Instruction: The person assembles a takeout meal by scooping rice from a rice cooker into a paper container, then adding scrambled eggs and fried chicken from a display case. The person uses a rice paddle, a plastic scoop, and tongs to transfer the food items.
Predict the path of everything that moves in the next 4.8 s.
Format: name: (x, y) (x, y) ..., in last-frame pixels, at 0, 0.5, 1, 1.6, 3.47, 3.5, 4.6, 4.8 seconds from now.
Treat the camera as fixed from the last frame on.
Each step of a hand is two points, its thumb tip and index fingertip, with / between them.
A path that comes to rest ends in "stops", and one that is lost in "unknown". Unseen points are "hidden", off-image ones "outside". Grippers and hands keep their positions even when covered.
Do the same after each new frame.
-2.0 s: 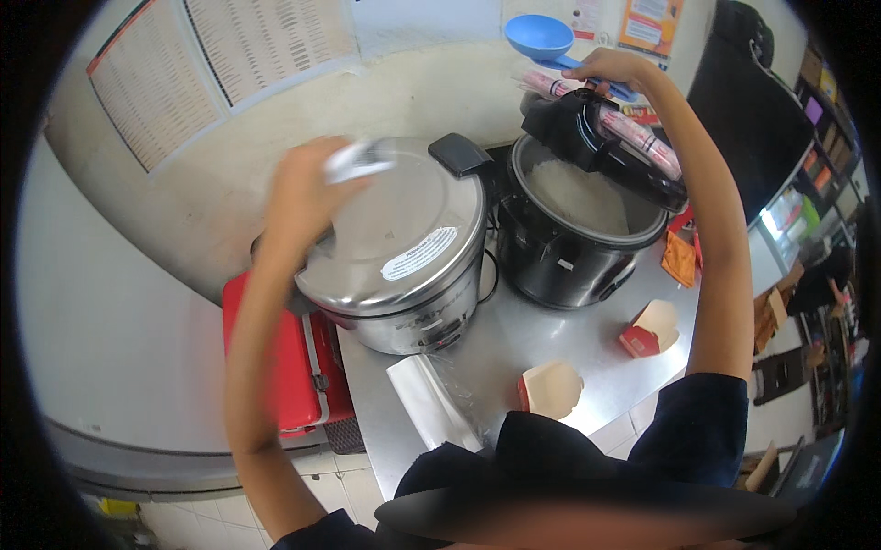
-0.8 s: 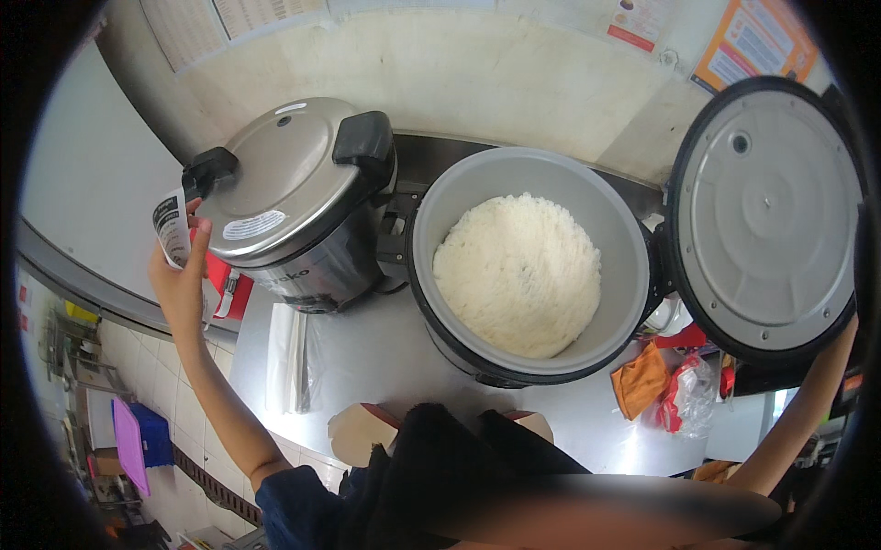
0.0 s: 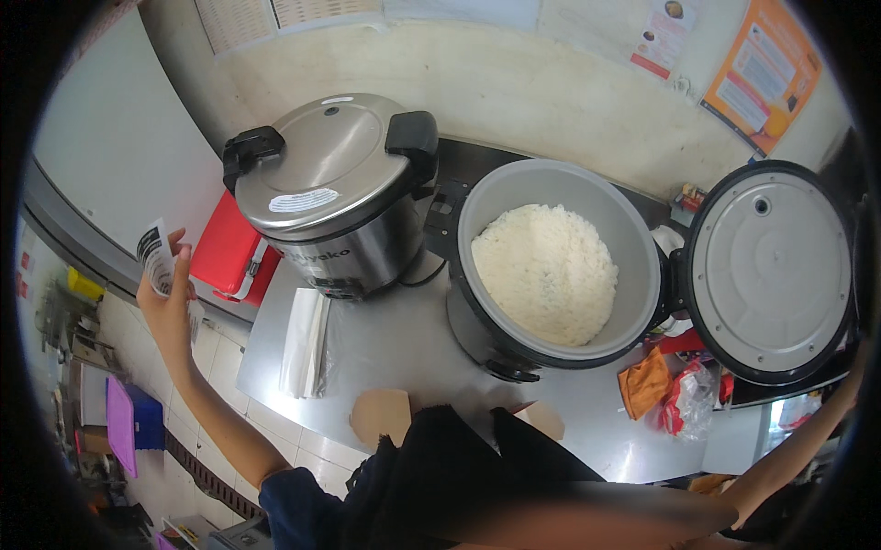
white printed order receipt: (156, 257) (169, 312) (458, 334) (461, 345) (366, 370) (366, 370) (314, 350) (328, 350)
blue plastic rice scoop: hidden (572, 216) (555, 223) (536, 285) (399, 362) (400, 360) (459, 277) (385, 376)
red paper takeout box: (381, 417) (381, 417) hidden hidden (390, 386) (390, 384) (387, 376) (387, 376)
left hand: (185, 247)/(181, 236) (189, 305)/(188, 297) (445, 351)/(454, 327) (459, 357)/(465, 319) (371, 384)/(371, 384) (371, 383)/(373, 384) (324, 352)/(328, 342) (337, 353)/(339, 345)

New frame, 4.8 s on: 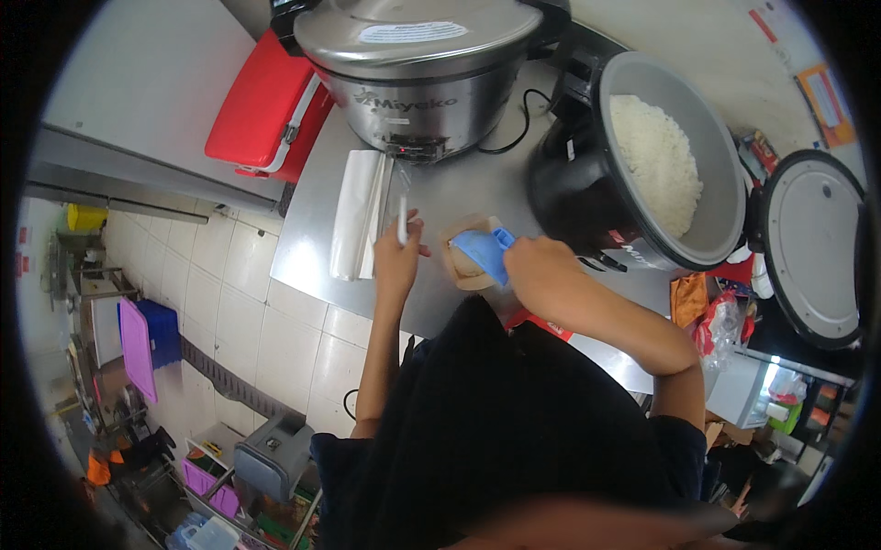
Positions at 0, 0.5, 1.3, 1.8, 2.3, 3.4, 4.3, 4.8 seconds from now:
white printed order receipt: (402, 220) (407, 223) (565, 218) (568, 220) (578, 219) (565, 222) (573, 227) (568, 270)
blue plastic rice scoop: (483, 252) (469, 246) (663, 120) (646, 137) (626, 186) (647, 163) (605, 151) (697, 181)
left hand: (416, 224)/(414, 214) (421, 228)/(422, 213) (572, 207)/(576, 198) (575, 213)/(584, 220) (582, 213)/(591, 228) (573, 220)/(581, 206) (585, 213)/(579, 233) (568, 286)/(587, 262)
right hand: (522, 281)/(521, 265) (496, 267)/(497, 261) (689, 138)/(692, 132) (671, 154)/(665, 150) (652, 198)/(655, 202) (664, 196)/(661, 189) (623, 176)/(628, 168) (688, 223)/(687, 208)

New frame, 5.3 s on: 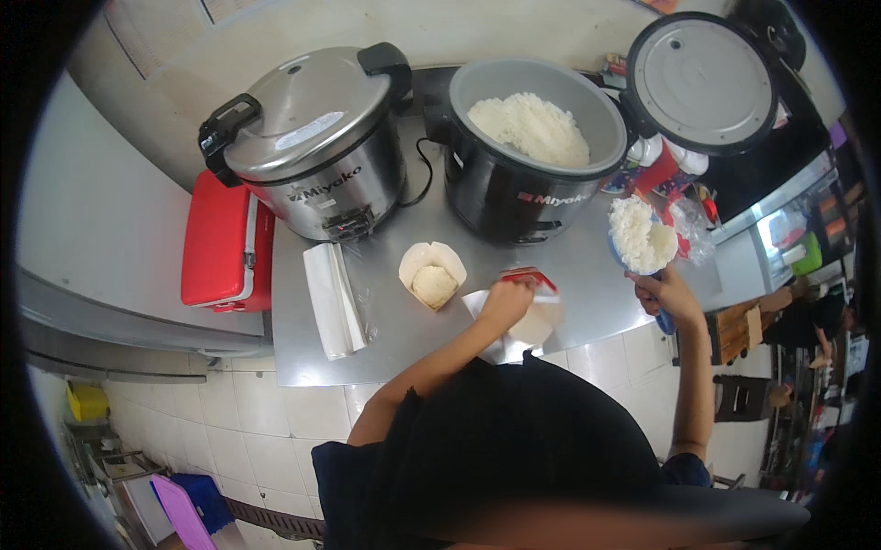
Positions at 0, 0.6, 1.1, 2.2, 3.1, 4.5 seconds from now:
white printed order receipt: (482, 308) (510, 284) (491, 302) (390, 466) (278, 467) (299, 343)
blue plastic rice scoop: (643, 242) (531, 292) (652, 182) (631, 18) (501, 212) (493, 92)
black rice cooker lid: (702, 82) (702, 82) (702, 82) (639, 39) (483, 103) (483, 103)
red paper takeout box: (529, 305) (528, 298) (512, 288) (498, 279) stops
left hand: (519, 298)/(524, 283) (510, 293)/(499, 277) (494, 299)/(480, 287) (382, 446)/(359, 438) (259, 448)/(250, 440) (248, 368)/(267, 281)
right hand: (631, 275)/(631, 269) (572, 310)/(570, 288) (669, 219)/(680, 190) (643, 17)/outside (571, 192)/(530, 161) (474, 269)/(428, 262)

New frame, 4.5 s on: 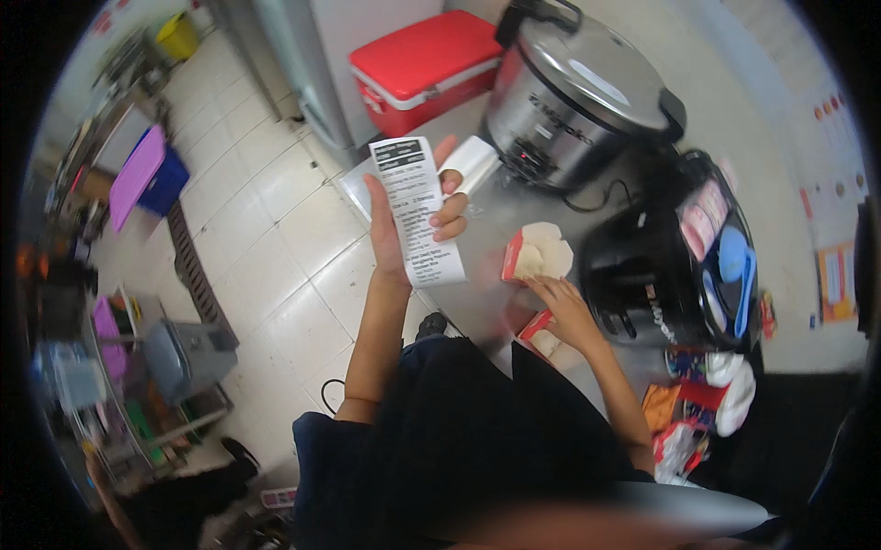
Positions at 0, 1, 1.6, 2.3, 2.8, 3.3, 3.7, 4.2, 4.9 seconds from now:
white printed order receipt: (416, 210) outside outside hidden hidden hidden hidden hidden hidden
red paper takeout box: (537, 254) (412, 406) outside outside outside outside outside outside outside
red paper takeout box: (549, 338) (450, 429) outside hidden hidden hidden hidden hidden outside
left hand: (358, 173)/(452, 144) outside unknown
right hand: (548, 319)/(534, 277) (436, 420)/(432, 416) outside outside outside outside outside outside outside

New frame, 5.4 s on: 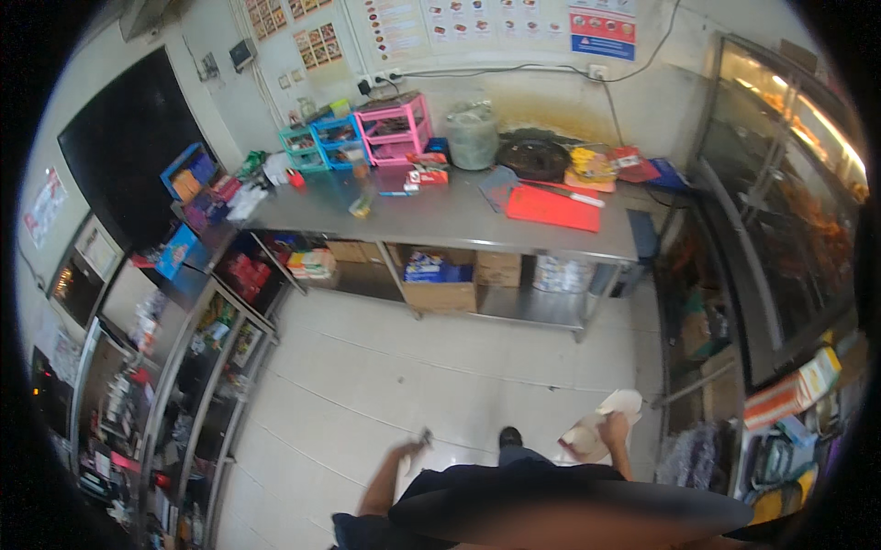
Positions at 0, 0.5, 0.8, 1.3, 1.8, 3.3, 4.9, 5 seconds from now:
white printed order receipt: (420, 446) (349, 333) (381, 219) (446, 128) (500, 133) (651, 328) (759, 155) (757, 153)
red paper takeout box: (619, 408) (484, 189) (465, 184) stops
red paper takeout box: (585, 440) (486, 223) (461, 207) (464, 205) (464, 205) (464, 205) (464, 205) hidden
sliding glass display door: (805, 247) (805, 247) (805, 247) (805, 247) (805, 247) (805, 247) (795, 171) (793, 164)
left hand: (418, 431)/(417, 434) (342, 321)/(347, 319) (382, 210)/(386, 209) (455, 128)/(449, 121) (499, 137)/(504, 121) (645, 319)/(661, 319) (752, 139)/(771, 149) (750, 137)/(768, 144)
right hand: (596, 425)/(603, 417) (486, 218)/(486, 216) (465, 206)/(465, 204) (474, 127)/(475, 121) (501, 153)/(503, 143) (739, 327)/(739, 307) (815, 222)/(818, 221) (810, 214)/(813, 214)

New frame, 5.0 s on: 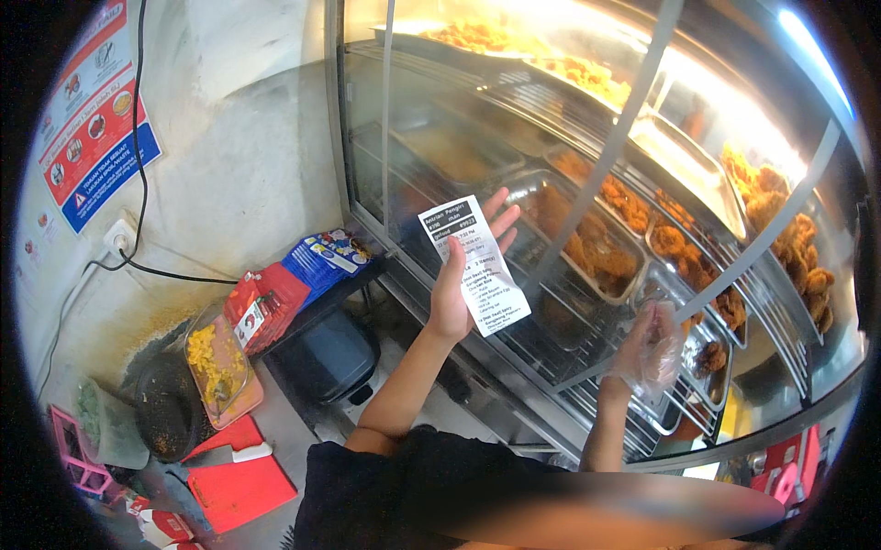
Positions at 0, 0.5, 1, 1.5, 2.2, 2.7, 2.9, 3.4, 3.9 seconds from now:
white printed order receipt: (475, 265) (474, 244) (431, 248) (414, 252) (412, 258) (406, 259) (416, 259) (425, 265) (495, 353)
sliding glass display door: (585, 206) (507, 107) stops
metal tray of fried chicken bites: (578, 76) (578, 76) (582, 77) (577, 74) (581, 67) (585, 75) (583, 72) (671, 84) (818, 202)
left hand: (442, 233)/(500, 199) (477, 234)/(479, 201) (417, 238)/(438, 216) (401, 237)/(428, 223) (401, 243)/(436, 238) (397, 246)/(431, 243) (407, 243)/(438, 241) (414, 252)/(448, 248) (486, 338)/(519, 328)
right hand: (648, 310)/(658, 308) (719, 238)/(730, 229) (628, 123)/(625, 112) (620, 110)/(616, 101) (617, 96)/(621, 102) (628, 113)/(638, 119) (620, 114)/(630, 121) (715, 139)/(724, 138) (829, 278)/(841, 257)

